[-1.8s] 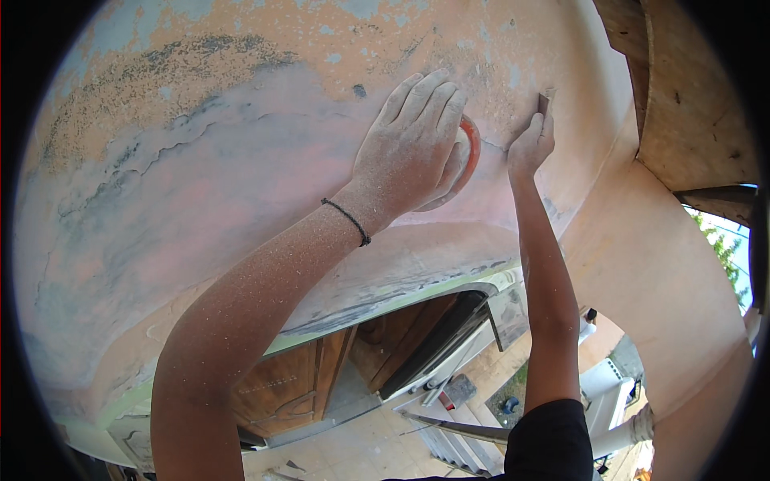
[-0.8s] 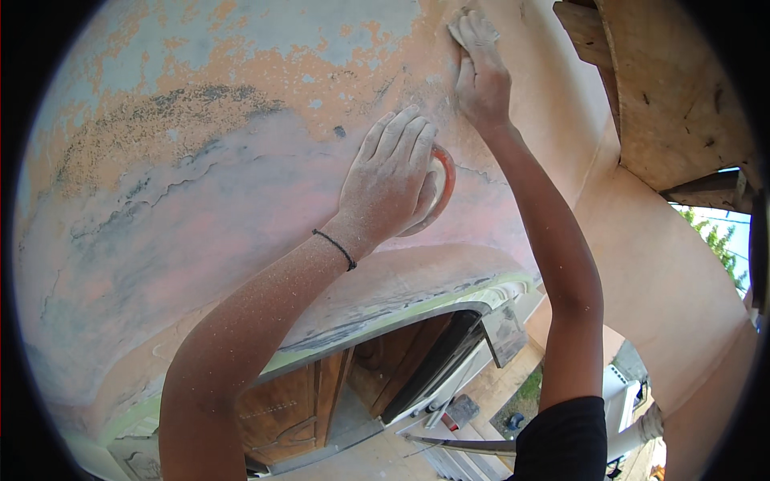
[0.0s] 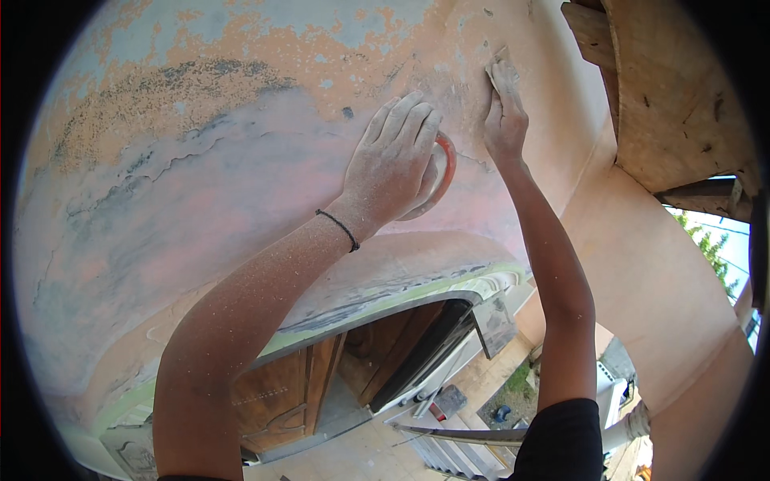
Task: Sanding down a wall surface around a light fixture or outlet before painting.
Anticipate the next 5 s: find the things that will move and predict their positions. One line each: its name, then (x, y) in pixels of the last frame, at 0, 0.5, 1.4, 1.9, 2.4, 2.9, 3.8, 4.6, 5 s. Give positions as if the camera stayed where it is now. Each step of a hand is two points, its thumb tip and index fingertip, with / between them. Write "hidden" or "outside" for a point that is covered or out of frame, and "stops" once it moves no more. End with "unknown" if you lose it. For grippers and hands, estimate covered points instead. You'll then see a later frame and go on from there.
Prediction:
folded piece of sandpaper: (498, 67) (470, 123) (519, 142) (521, 143) (490, 79) (533, 61) (526, 31) (478, 53) (477, 69)
left hand: (428, 157)/(439, 114) (424, 158)/(432, 115) (429, 157)/(438, 113) (427, 159)/(438, 115) (420, 158)/(427, 114) (424, 161)/(431, 113) (431, 162)/(437, 115) (419, 162)/(424, 114) (415, 161)/(423, 114)
right hand: (486, 98)/(478, 70) (472, 145)/(461, 123) (512, 139)/(522, 139) (513, 139)/(517, 137) (494, 96)/(506, 78) (516, 73)/(518, 52) (518, 44)/(521, 26) (498, 74)/(502, 51) (487, 92)/(491, 67)

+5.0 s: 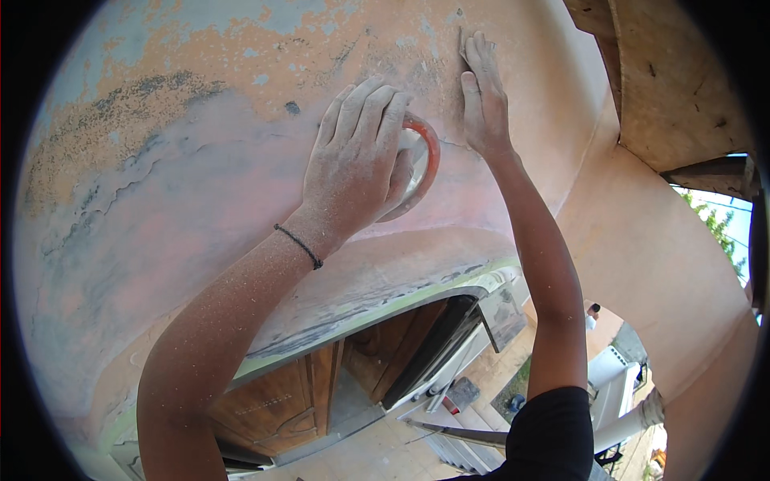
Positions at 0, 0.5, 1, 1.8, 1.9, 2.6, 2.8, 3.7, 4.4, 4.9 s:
folded piece of sandpaper: (470, 44) (488, 106) (521, 69) (455, 2) (514, 6) (502, 28) (530, 55) (489, 92) (523, 145) (468, 130)
right hand: (484, 70)/(487, 42) (482, 128)/(488, 101) (522, 91)/(522, 72) (476, 22)/outside (500, 19)/outside (498, 44)/(502, 22) (521, 70)/(523, 51) (483, 122)/(484, 94) (521, 157)/(528, 144) (480, 151)/(486, 125)

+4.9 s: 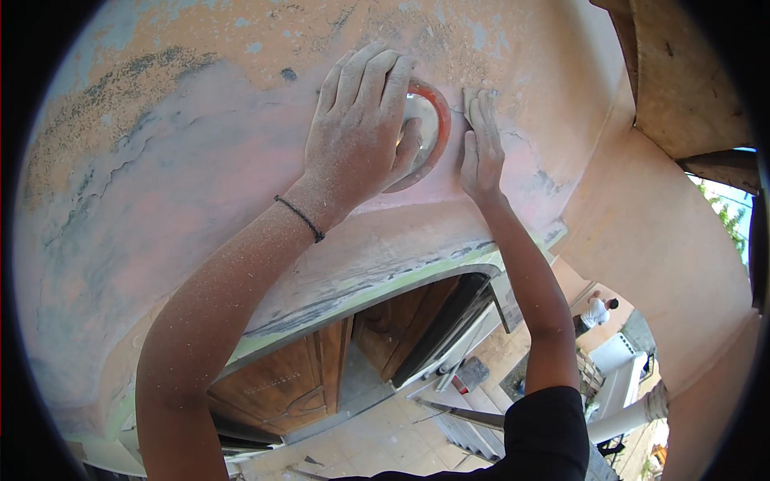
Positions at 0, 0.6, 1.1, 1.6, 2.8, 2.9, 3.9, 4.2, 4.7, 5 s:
folded piece of sandpaper: (479, 102) (512, 85) (546, 78) (552, 83) (472, 64) (490, 59) (483, 5) (569, 49) (564, 14) (437, 1)
left hand: (409, 120)/(411, 61) (418, 119)/(418, 60) (420, 119)/(422, 59) (420, 118)/(422, 57) (406, 122)/(406, 60) (406, 123)/(406, 62) (416, 122)/(418, 61) (431, 120)/(433, 60) (433, 122)/(434, 61) (417, 120)/(415, 61)
right hand: (493, 124)/(498, 97) (495, 112)/(499, 86) (521, 87)/(529, 66) (537, 89)/(546, 73) (491, 85)/(493, 57) (490, 86)/(490, 58) (495, 39)/(490, 12) (554, 43)/(555, 28) (540, 24)/(538, 3) (467, 25)/outside

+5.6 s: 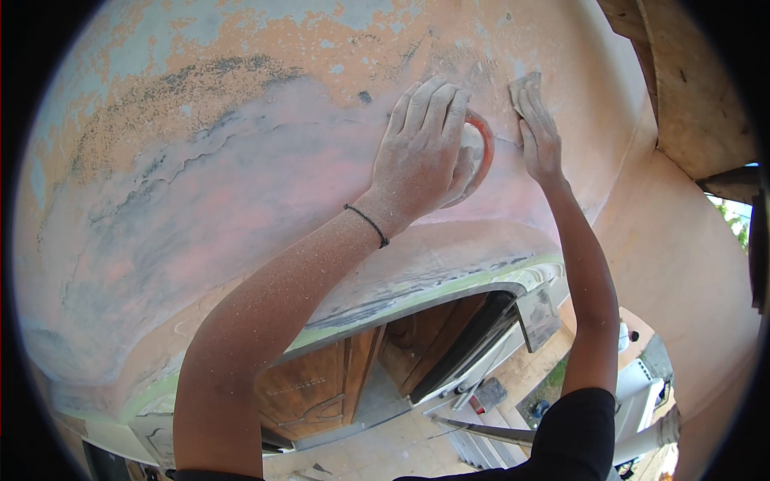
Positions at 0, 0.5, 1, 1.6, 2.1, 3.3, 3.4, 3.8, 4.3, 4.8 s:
folded piece of sandpaper: (523, 90) (555, 119) (570, 122) (562, 132) (529, 110) (555, 80) (513, 49) (477, 56) (507, 95) (556, 124)
left hand: (467, 150)/(467, 96) (468, 145)/(468, 90) (472, 145)/(468, 95) (466, 148)/(466, 93) (457, 146)/(457, 93) (422, 188)/(445, 145) (407, 204)/(438, 170) (409, 213)/(434, 194) (416, 209)/(433, 190) (426, 205)/(448, 185)
right hand: (526, 117)/(520, 90) (537, 135)/(541, 112) (552, 127)/(556, 107) (556, 142)/(562, 128) (520, 132)/(525, 110) (547, 97)/(551, 76) (507, 75)/(509, 49) (498, 87)/(495, 60) (508, 126)/(505, 102) (548, 141)/(551, 121)

